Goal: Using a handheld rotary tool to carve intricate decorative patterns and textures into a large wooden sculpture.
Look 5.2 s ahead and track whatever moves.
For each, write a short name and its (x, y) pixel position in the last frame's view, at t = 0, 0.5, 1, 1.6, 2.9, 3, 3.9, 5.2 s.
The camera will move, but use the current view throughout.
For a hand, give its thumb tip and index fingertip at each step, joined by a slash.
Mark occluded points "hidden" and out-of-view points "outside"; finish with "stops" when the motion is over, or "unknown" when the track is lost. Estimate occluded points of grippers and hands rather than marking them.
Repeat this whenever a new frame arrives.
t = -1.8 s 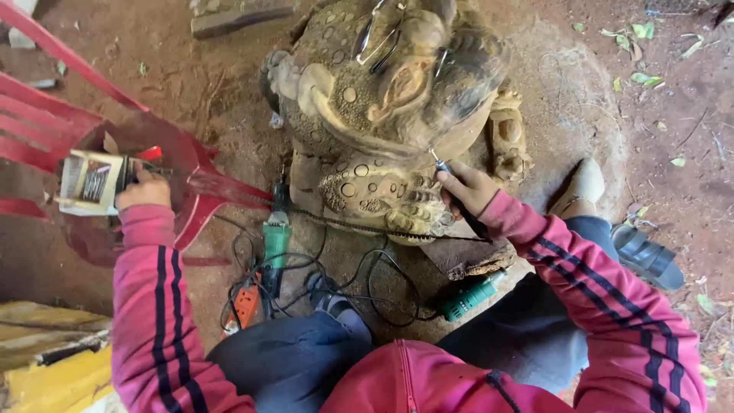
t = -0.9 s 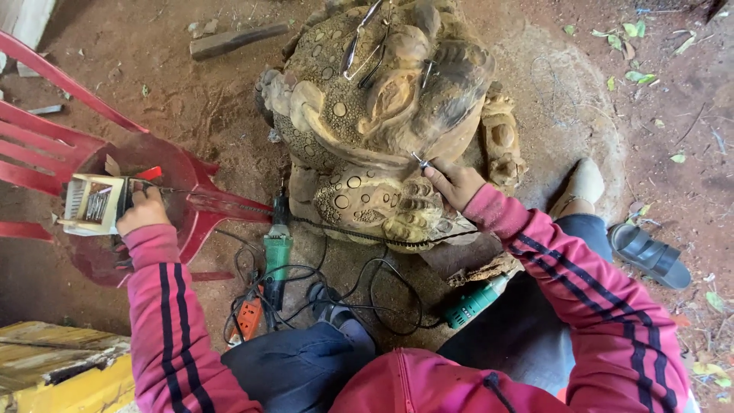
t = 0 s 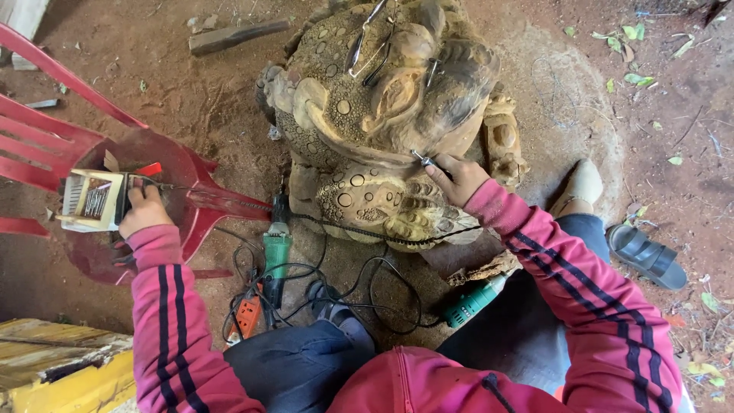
right hand: (428, 169)/(428, 167) (426, 169)/(428, 167) (426, 166)/(426, 167) (428, 167)/(427, 167) (435, 165)/(439, 169) stops

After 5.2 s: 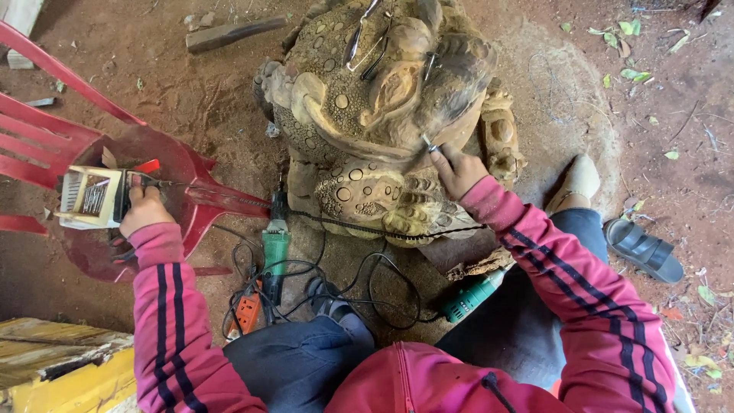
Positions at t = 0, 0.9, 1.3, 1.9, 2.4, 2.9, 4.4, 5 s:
black rotary carving handpiece: (451, 173) (455, 172) (451, 174) (435, 196) (446, 186) (447, 181) stops
left hand: (151, 198)/(151, 197) (151, 197)/(150, 194) (154, 197)/(153, 194) (452, 225)/(468, 233) (483, 191)/(470, 206) (481, 185)/(471, 199) (477, 183)/(468, 196) (474, 185)/(467, 198)
right hand: (433, 154)/(439, 164) (441, 152)/(445, 161) (435, 154)/(440, 162) (426, 156)/(419, 171) (431, 154)/(433, 168) (431, 152)/(436, 164) (426, 144)/(441, 164) (421, 148)/(433, 164)

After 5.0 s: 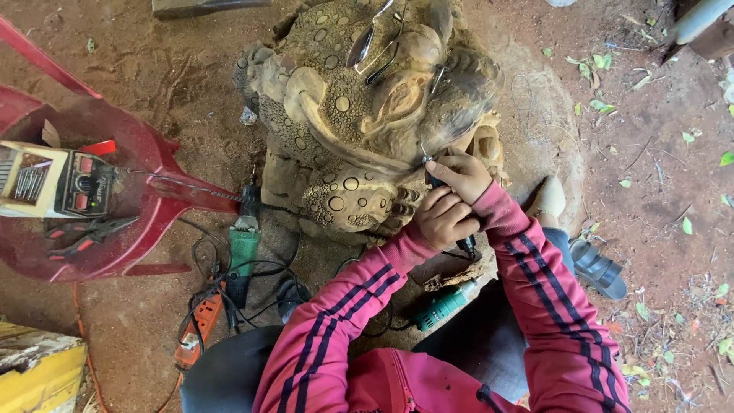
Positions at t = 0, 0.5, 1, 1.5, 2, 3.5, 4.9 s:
black rotary carving handpiece: (445, 198) (445, 196) (444, 197) (441, 196) (443, 201) (461, 202) (464, 199)
left hand: (482, 212)/(470, 221) (480, 209)/(470, 218) (478, 212)/(469, 221) (475, 211)/(466, 221) (480, 218)/(469, 227) (498, 215)/(485, 224) (498, 213)/(486, 222)
right hand: (425, 164)/(434, 180) (423, 158)/(434, 182) (422, 158)/(430, 179) (420, 157)/(424, 177) (426, 166)/(432, 183) (449, 161)/(453, 183) (457, 157)/(458, 177)

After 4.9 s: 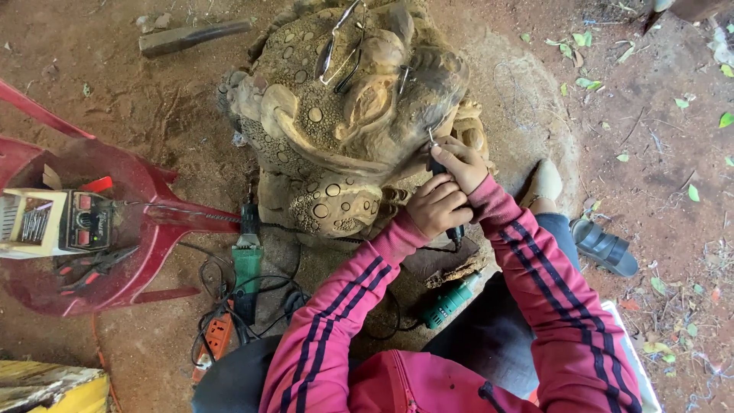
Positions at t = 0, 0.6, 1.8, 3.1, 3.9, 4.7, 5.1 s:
black rotary carving handpiece: (444, 189) (439, 192) (447, 247) (355, 259) stops
left hand: (476, 199)/(467, 209) (471, 205)/(462, 212) (113, 205)/(110, 197) (353, 268)/(357, 242) (356, 262)/(360, 237) (353, 269)/(358, 242) (353, 270)/(357, 243)
right hand: (433, 150)/(438, 169) (422, 159)/(427, 175) (454, 204)/(444, 221) (367, 239)/(360, 244) (369, 231)/(358, 236) (365, 237)/(357, 240) (366, 239)/(358, 243)

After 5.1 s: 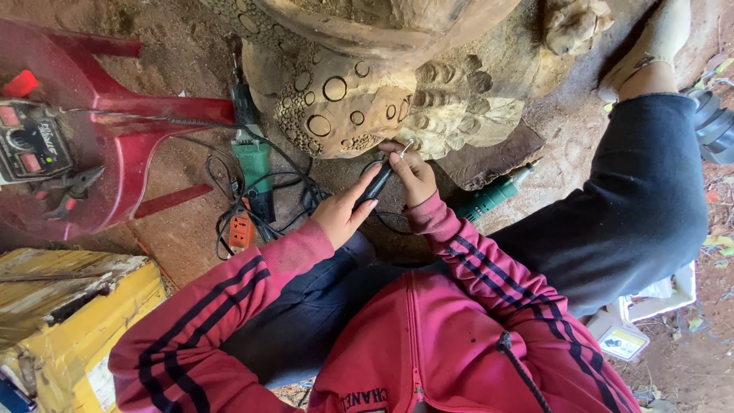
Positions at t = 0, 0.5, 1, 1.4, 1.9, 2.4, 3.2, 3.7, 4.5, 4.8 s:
left hand: (374, 203)/(379, 166) (375, 202)/(382, 165) (374, 201)/(379, 165) (377, 205)/(381, 168) (381, 213)/(384, 170) (380, 213)/(382, 170) (388, 203)/(384, 157) (390, 207)/(385, 159) (382, 205)/(374, 159) (379, 206)/(370, 162)
right hand: (391, 158)/(381, 160) (396, 153)/(382, 155) (391, 156)/(381, 166) (394, 160)/(384, 170) (392, 159)/(385, 170) (388, 160)/(382, 168) (392, 143)/(378, 163) (397, 141)/(380, 155) (383, 139)/(374, 159) (375, 143)/(375, 165)

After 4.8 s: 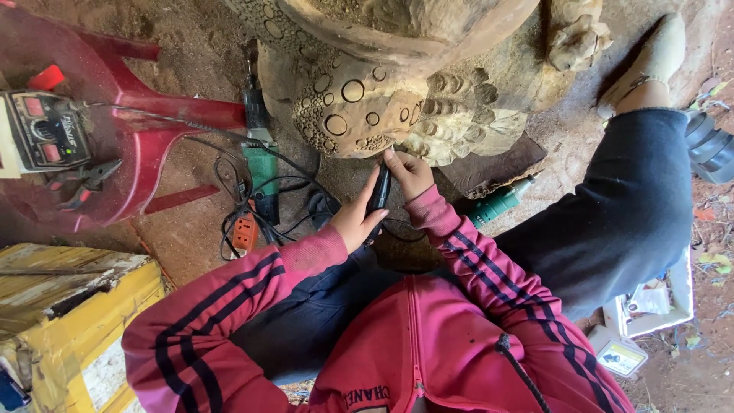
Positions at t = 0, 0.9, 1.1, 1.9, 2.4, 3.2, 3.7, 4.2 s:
left hand: (383, 209)/(375, 167) (368, 205)/(367, 167) (367, 203)/(367, 167) (369, 203)/(369, 163) (383, 202)/(378, 157) (370, 201)/(364, 157) (369, 200)/(368, 152) (371, 200)/(369, 154)

